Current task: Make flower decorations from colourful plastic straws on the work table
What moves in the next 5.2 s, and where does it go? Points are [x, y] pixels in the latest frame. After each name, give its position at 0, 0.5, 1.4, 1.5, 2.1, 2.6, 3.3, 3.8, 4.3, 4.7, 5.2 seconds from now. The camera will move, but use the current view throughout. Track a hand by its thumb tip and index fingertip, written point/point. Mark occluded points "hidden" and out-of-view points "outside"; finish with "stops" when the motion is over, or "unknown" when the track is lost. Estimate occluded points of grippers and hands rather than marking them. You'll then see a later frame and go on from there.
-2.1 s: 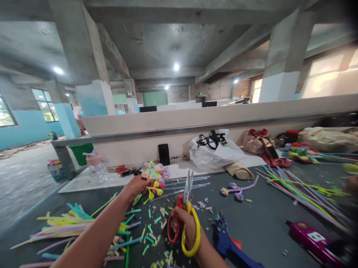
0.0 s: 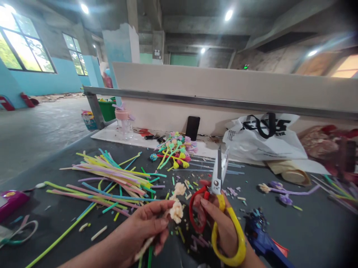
scissors with red and yellow handles: [215, 201] [202, 216] [213, 205] [214, 204] [218, 203] [221, 199] [178, 217] outside [127, 241] [117, 237] [95, 262]
cream three-bloom flower sprig: [175, 208] [168, 203] [172, 210] [174, 211] [176, 214] [179, 149] hidden hidden hidden hidden hidden
left hand: [170, 221]/[177, 208] [171, 222]/[170, 214] [165, 232]/[179, 226] [166, 235]/[181, 229] [171, 235]/[181, 236] [180, 152]/[179, 150] [116, 172]/[118, 175] [99, 200]/[103, 205] unknown
right hand: [203, 199]/[203, 183] [187, 223]/[186, 202] [198, 204]/[201, 187] [200, 204]/[203, 186] [203, 198]/[206, 185] [208, 193]/[211, 180] [186, 228]/[176, 206] outside outside/[91, 254] outside/[97, 257] outside/[142, 257]

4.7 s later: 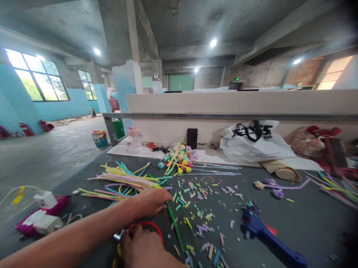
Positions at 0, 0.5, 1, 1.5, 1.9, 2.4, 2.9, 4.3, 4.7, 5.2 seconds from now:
scissors with red and yellow handles: [140, 226] [129, 235] [129, 235] [129, 235] [129, 235] [129, 235] [129, 235] hidden hidden hidden
pink fuzzy straw: hidden [142, 208] [142, 208] [157, 210] [202, 173] [212, 182] [193, 163] [206, 182] [210, 180] [212, 181]
left hand: [165, 204]/[169, 204] [135, 184]/[136, 186] unknown
right hand: outside/[127, 240] [171, 239]/[161, 232] [177, 227]/[168, 226] [171, 212]/[169, 218] [213, 185]/[211, 191] [215, 188]/[211, 190] [182, 252]/[175, 246] [210, 184]/[205, 185] [220, 184]/[214, 178] [216, 187]/[210, 186]

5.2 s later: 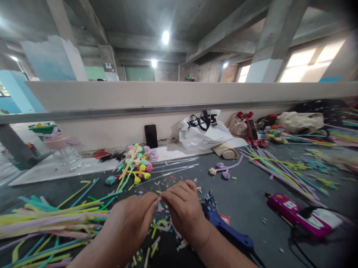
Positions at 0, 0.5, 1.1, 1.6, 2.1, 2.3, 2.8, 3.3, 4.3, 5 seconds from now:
pink fuzzy straw: [159, 196] [149, 169] [154, 197] [154, 198] [154, 197] [155, 194] [165, 195] [162, 196] [157, 211] [155, 211]
left hand: [153, 204]/[156, 208] [144, 194]/[159, 182] [145, 197]/[158, 193] [145, 195]/[158, 193] [142, 196]/[156, 193] [141, 196]/[157, 192] [153, 210]/[163, 211] [157, 205]/[163, 212] [152, 208]/[156, 213] [153, 208]/[153, 215]
right hand: [169, 197]/[162, 197] [162, 201]/[162, 206] [158, 210]/[156, 214] [158, 209]/[155, 211] [159, 204]/[158, 208] [161, 202]/[161, 206] [168, 191]/[168, 190] [164, 198]/[160, 197] [158, 213]/[160, 219] [154, 212]/[158, 214]

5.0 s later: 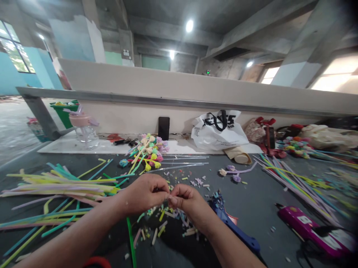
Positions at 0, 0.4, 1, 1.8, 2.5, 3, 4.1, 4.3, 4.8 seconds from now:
pink fuzzy straw: [170, 197] [170, 197] [171, 197] [171, 200] [171, 197] [175, 189] [184, 193] [185, 200] [175, 201]
left hand: [168, 195]/[167, 201] [169, 195]/[169, 200] [170, 196]/[170, 201] [170, 199]/[170, 204] [171, 194]/[171, 197] [172, 192]/[175, 196] [179, 201]/[189, 199] [184, 205]/[190, 208] [182, 202]/[171, 212]
right hand: [170, 198]/[172, 201] [173, 197]/[167, 206] [172, 198]/[173, 204] [173, 204]/[172, 206] [174, 199]/[173, 202] [178, 191]/[177, 196] [184, 194]/[184, 202] [183, 200]/[185, 204] [179, 205]/[176, 200]

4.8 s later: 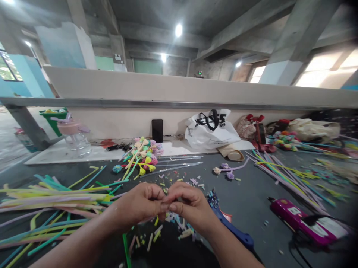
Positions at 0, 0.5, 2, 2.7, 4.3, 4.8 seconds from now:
pink fuzzy straw: [166, 204] [168, 197] [164, 197] [169, 188] [174, 175] [168, 178]
left hand: [172, 205]/[163, 216] [174, 199]/[167, 211] [160, 198]/[159, 207] unknown
right hand: [169, 208]/[167, 203] [169, 195]/[170, 200] [168, 199]/[166, 204] [172, 190]/[175, 196] [187, 181]/[187, 185] [184, 183]/[184, 185]

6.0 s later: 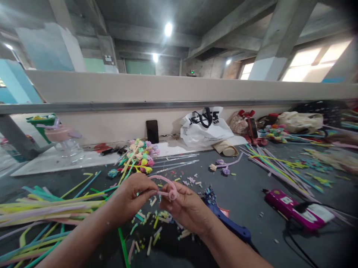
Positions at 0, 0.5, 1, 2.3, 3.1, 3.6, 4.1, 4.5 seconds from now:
pink fuzzy straw: [167, 183] [168, 182] [165, 183] [166, 182] [163, 181] [169, 185] [175, 202] [177, 218]
left hand: [156, 191]/[159, 197] [157, 193]/[160, 197] [164, 200]/[166, 201] [161, 191]/[161, 196] [162, 198]/[165, 193] [162, 221]/[175, 226] [176, 254]/[181, 256] [168, 193]/[164, 195]
right hand: [174, 192]/[170, 192] [176, 194]/[171, 191] [165, 199]/[163, 198] [171, 188]/[169, 189] [164, 194]/[166, 193] [172, 185]/[172, 188] [178, 179]/[179, 185] [166, 188]/[169, 193]

